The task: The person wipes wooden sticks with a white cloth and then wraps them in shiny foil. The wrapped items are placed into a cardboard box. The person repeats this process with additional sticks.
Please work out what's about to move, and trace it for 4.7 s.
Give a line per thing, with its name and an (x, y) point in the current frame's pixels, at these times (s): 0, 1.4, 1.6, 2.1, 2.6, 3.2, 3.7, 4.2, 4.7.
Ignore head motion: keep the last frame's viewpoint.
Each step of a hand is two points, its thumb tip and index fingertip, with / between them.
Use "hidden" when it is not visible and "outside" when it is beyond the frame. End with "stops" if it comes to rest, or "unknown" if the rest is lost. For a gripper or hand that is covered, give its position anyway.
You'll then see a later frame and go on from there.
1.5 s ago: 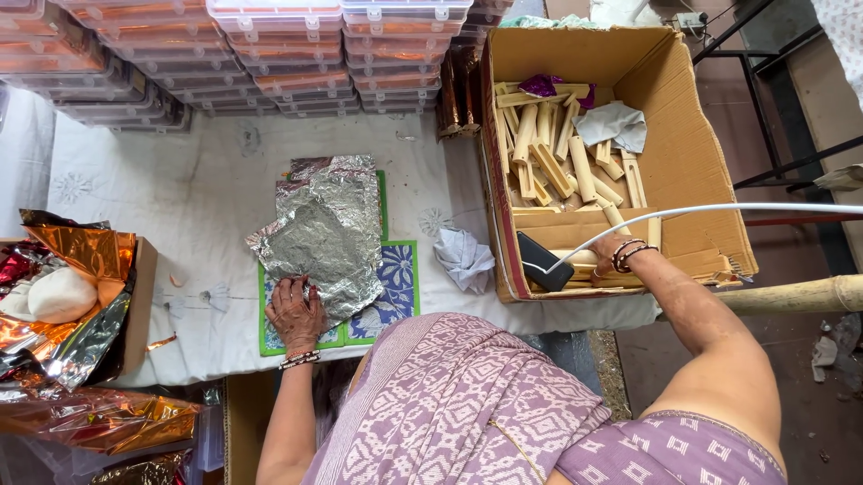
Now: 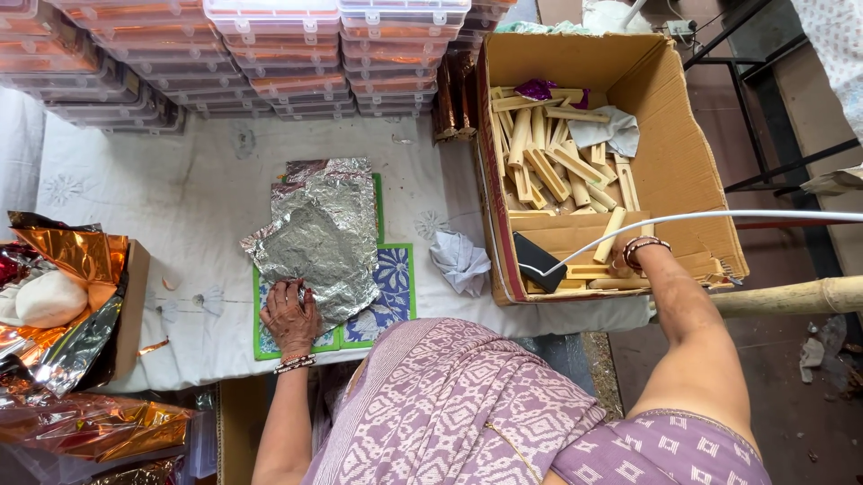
pair of wooden sticks: hidden hidden hidden hidden (572, 166) (577, 139) (622, 144) hidden hidden
left hand: (308, 291)/(297, 280) (331, 277)/(321, 260) stops
right hand: (604, 235)/(616, 237) (631, 135)/(643, 119) (589, 156)/(592, 153) (535, 189)/(544, 171) (572, 190)/(589, 170) (578, 152)/(566, 146) (602, 147)/(612, 133) (606, 120)/(599, 122) (501, 173)/(513, 148)

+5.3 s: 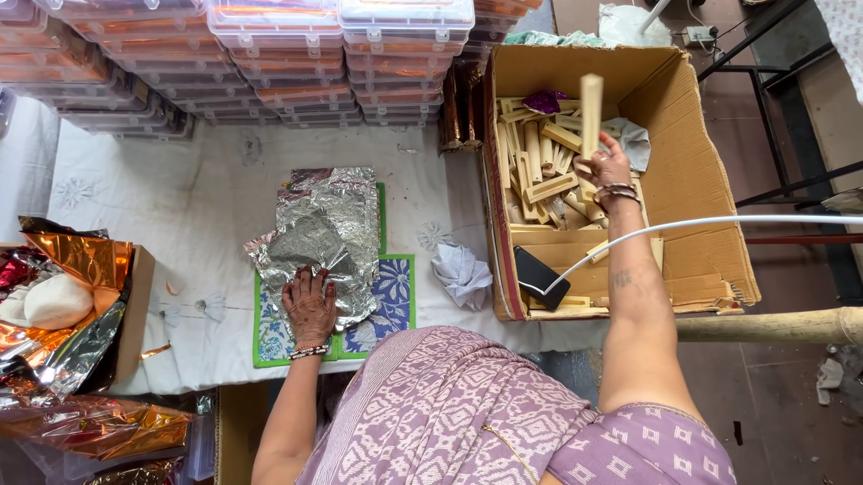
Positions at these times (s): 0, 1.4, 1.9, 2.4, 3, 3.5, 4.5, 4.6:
white cloth: (462, 273) (462, 273) (462, 273) (462, 273) (462, 273) (463, 271) (285, 256) (289, 254)
grooved wooden stick: hidden (618, 152) (527, 335) (322, 272) (310, 268) (313, 298) (359, 243) (360, 243)
grooved wooden stick: hidden (633, 185) (439, 412) (145, 354) (56, 279) stops
left hand: (331, 284)/(323, 269) (330, 285)/(324, 270) (318, 273)/(315, 263) (282, 262)/(312, 250) (296, 257)/(301, 256) (301, 299)/(291, 297) (339, 278)/(341, 260) (337, 283)/(339, 270)
right hand: (592, 151)/(597, 133) (628, 189)/(626, 176) (562, 380)/(549, 362) (355, 315)/(363, 297) (384, 250)/(389, 230) (434, 279)/(447, 257) (284, 274)/(284, 260) (292, 269)/(291, 255)

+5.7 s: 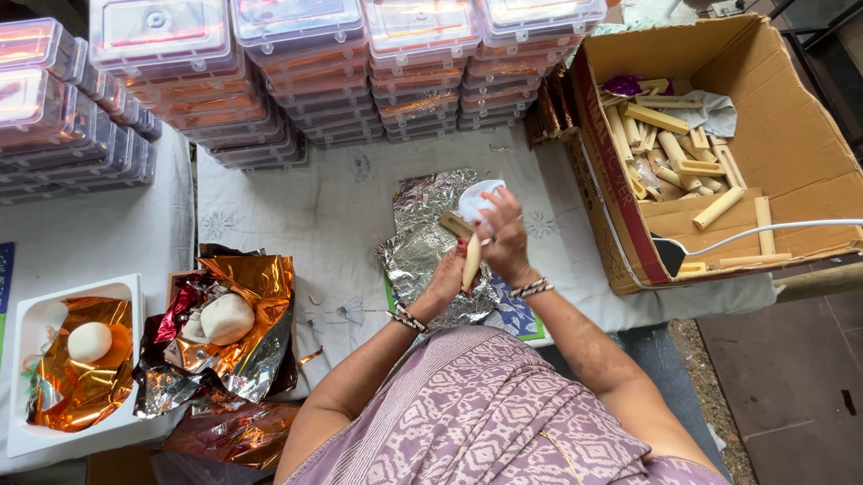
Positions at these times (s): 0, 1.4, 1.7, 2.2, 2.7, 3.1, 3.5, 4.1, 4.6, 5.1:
white cloth: (479, 201) (488, 256) (464, 281) (506, 238) (505, 240) (490, 260) (508, 222) (503, 212) (482, 256) (481, 276)
grooved wooden stick: (472, 261) (475, 245) (457, 239) (434, 232) (440, 252) stops
grooved wooden stick: (457, 226) (457, 226) (457, 226) (457, 226) (477, 220) (462, 259) (465, 236) (477, 260) (473, 238) (475, 291)
left hand: (462, 245)/(475, 261) (470, 280)/(469, 259) (446, 283)/(449, 268) (419, 250)/(417, 245) (431, 271)/(421, 243) (450, 279)/(448, 254) (453, 248)/(462, 246) (473, 263)/(476, 278) (465, 245)/(471, 234) (448, 275)/(458, 256)
right hand: (479, 222)/(480, 212) (478, 272)/(481, 243) (474, 295)/(462, 270) (498, 248)/(504, 229) (497, 253)/(505, 232) (485, 282)/(482, 258) (486, 244)/(509, 215) (511, 213)/(510, 210) (476, 243)/(472, 236) (476, 294)/(484, 281)

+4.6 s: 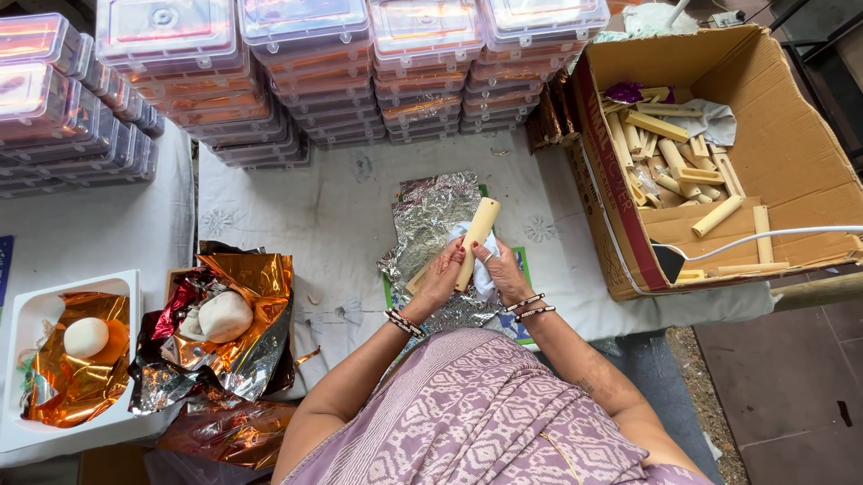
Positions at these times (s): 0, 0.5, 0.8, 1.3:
white cloth: (480, 259) (480, 279) (501, 254) (463, 245)
grooved wooden stick: (476, 242) (478, 292) (468, 272) (498, 248)
left hand: (463, 247)/(470, 237) (446, 277)/(456, 259) (456, 296)/(444, 277) (474, 285)/(468, 268)
right hand: (475, 246)/(470, 239) (474, 297)/(482, 285) (494, 272)/(489, 261) (456, 265)/(460, 247)

